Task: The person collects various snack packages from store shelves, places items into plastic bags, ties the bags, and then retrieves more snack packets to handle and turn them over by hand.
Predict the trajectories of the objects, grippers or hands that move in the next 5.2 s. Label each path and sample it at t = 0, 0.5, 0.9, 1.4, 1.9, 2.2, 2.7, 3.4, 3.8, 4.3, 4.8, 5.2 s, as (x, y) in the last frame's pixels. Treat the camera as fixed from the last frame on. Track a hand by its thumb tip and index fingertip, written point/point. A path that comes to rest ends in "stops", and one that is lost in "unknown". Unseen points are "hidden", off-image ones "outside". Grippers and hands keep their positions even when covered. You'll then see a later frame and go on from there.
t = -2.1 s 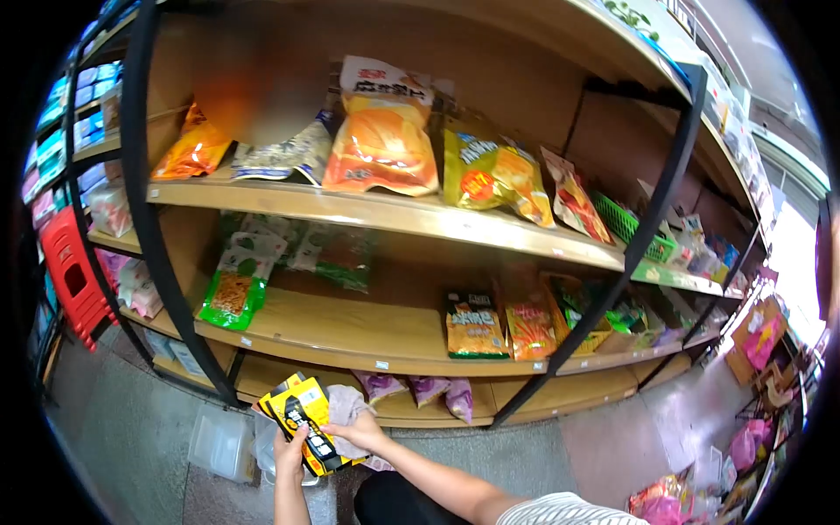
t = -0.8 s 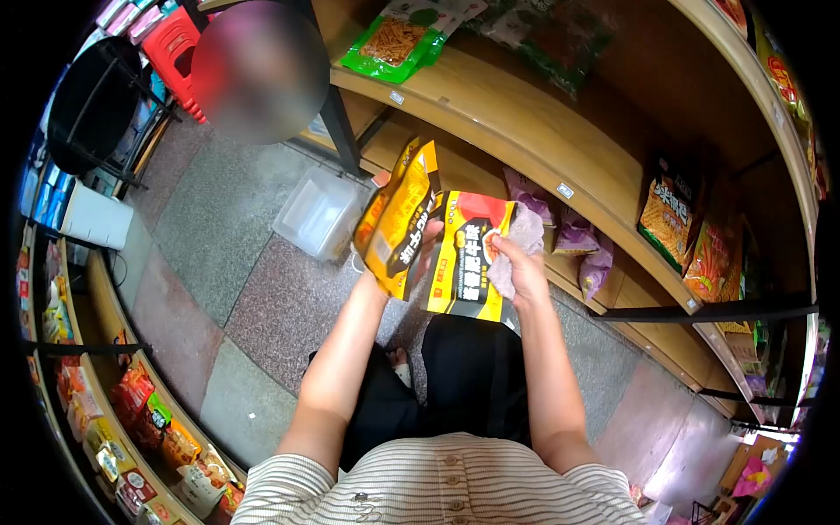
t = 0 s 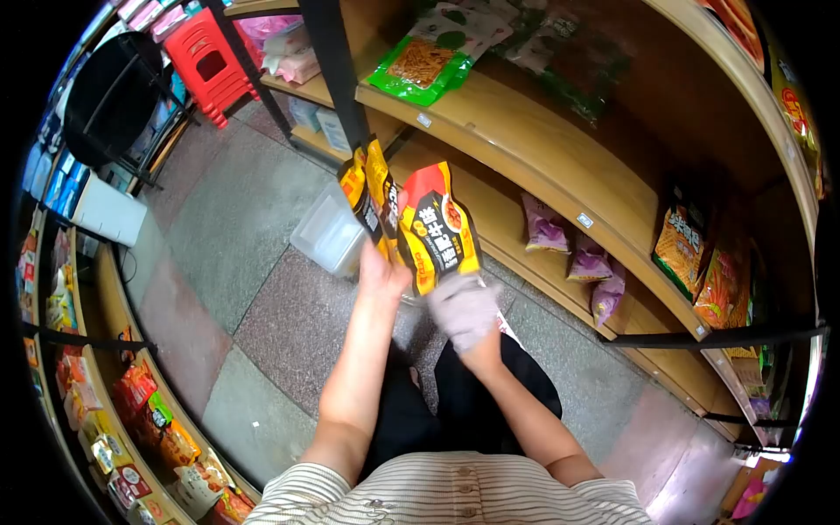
bunch of yellow and black snack packets: (375, 203) (415, 223) (480, 238) (493, 230) (505, 255) (497, 282) (492, 309) (478, 265) (470, 245) (488, 272) (481, 260) (485, 273)
pale gray cleaning cloth: (463, 308) (521, 269) (550, 254) (558, 248) (509, 287) (519, 233) (498, 222) (562, 249) (520, 262) (532, 261) (512, 310) (536, 253)
left hand: (376, 209)/(396, 191) (421, 222)/(445, 211) (446, 228)/(468, 238) (431, 218)/(447, 243) (491, 258)/(499, 248) (498, 251)/(494, 234) (505, 275)/(505, 248) (471, 263)/(476, 251) (471, 255)/(480, 249) (487, 275)/(489, 263) (461, 249)/(481, 252) (470, 253)/(489, 249)
right hand: (454, 313)/(454, 293) (492, 279)/(495, 251) (528, 262)/(544, 243) (523, 260)/(540, 233) (540, 296)/(532, 288) (558, 268)/(568, 237) (507, 237)/(526, 228) (539, 274)/(552, 255) (477, 293)/(497, 272) (493, 285)/(516, 271) (586, 291)/(568, 268) (498, 279)/(511, 251)

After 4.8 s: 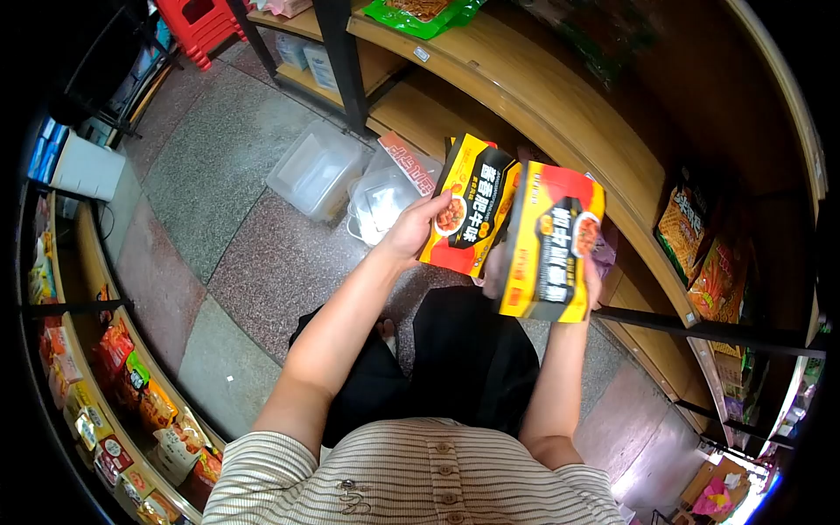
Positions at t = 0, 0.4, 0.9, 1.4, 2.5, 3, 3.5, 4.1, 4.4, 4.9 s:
bunch of yellow and black snack packets: (470, 206) (475, 220) (463, 194) (480, 171) (435, 170) (434, 154) (513, 203) (546, 244) (547, 248) (564, 236)
pale gray cleaning cloth: (499, 266) (532, 205) (507, 246) (509, 237) (555, 97) stops
orange and dark green rice cracker bag: (684, 227) (684, 227) (684, 227) (684, 227) (666, 191) (627, 117) (630, 133) stops
left hand: (449, 192)/(471, 197) (459, 196)/(480, 195) (425, 164)/(447, 168) (452, 153)/(459, 152) (408, 151)/(424, 151) (411, 135)/(427, 134) (494, 187)/(506, 180) (526, 214)/(533, 224) (537, 233)/(540, 231) (537, 234)/(540, 221)
right hand: (584, 254)/(566, 227) (490, 228)/(507, 198) (507, 260)/(514, 254) (511, 247)/(527, 237) (662, 200)/(683, 202) (628, 123)/(638, 140) (565, 246)/(573, 210) (576, 268)/(568, 256) (563, 275)/(566, 268) (619, 294)/(617, 281)

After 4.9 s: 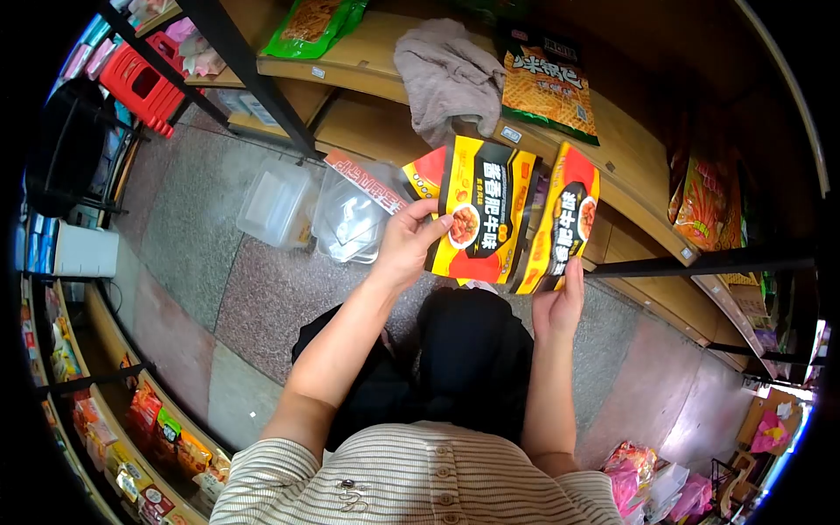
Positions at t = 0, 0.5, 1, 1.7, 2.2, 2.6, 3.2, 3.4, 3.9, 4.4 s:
bunch of yellow and black snack packets: (482, 213) (501, 222) (616, 248) (498, 190) (513, 202) (485, 200) (492, 218) (473, 248) (458, 264) (456, 264)
yellow and black snack packet: (427, 176) (447, 178) (480, 224) (545, 227) (664, 271) (598, 233) (621, 206) (526, 197) (513, 222) (503, 215)
left hand: (449, 219)/(452, 205) (470, 227)/(472, 213) (460, 219)/(468, 195) (515, 208)/(511, 192) (486, 173)/(501, 173) (456, 174)/(469, 173) (482, 177)/(476, 141) (475, 187)/(488, 186) (475, 203)/(478, 205) (466, 193)/(469, 198)
right hand: (572, 257)/(567, 243) (524, 260)/(526, 249) (629, 290)/(619, 260) (534, 264)/(553, 223) (661, 274)/(642, 242) (606, 273)/(582, 249) (616, 215)/(590, 196) (552, 224)/(570, 168) (545, 221)/(554, 218) (571, 198)/(554, 199)

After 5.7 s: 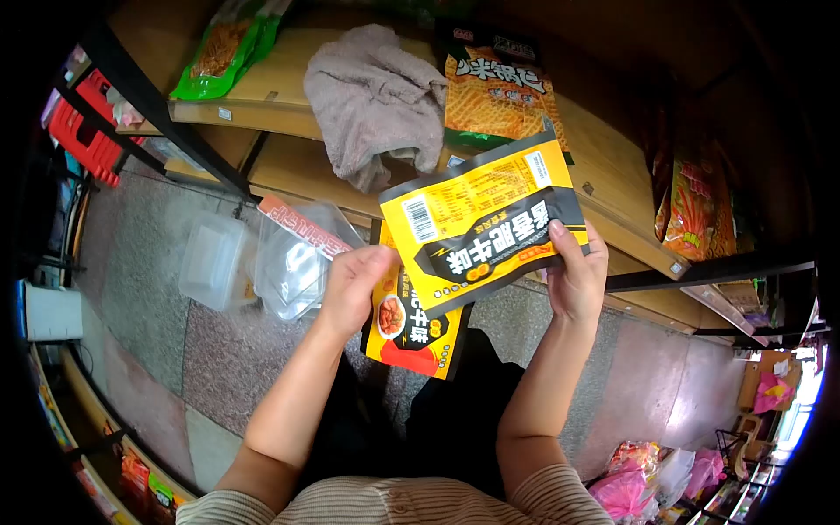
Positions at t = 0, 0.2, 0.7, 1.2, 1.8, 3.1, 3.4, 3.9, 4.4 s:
bunch of yellow and black snack packets: (415, 325) (416, 326) (415, 330) (436, 345) hidden (440, 354) (468, 357) (473, 352) (466, 355)
yellow and black snack packet: (484, 219) (477, 214) (482, 210) (499, 221) (502, 222) (490, 291) (509, 289) stops
left hand: (390, 254)/(406, 262) (404, 265)/(406, 264) (416, 276)/(416, 274) (444, 301)/(443, 293) unknown
right hand: (560, 223)/(556, 209) (545, 227)/(545, 210) (551, 229)/(550, 216) (570, 216)/(564, 210) (573, 215)/(564, 208) (499, 243)/(501, 243) (517, 235)/(518, 223) (514, 224)/(518, 212) (511, 228)/(519, 220)

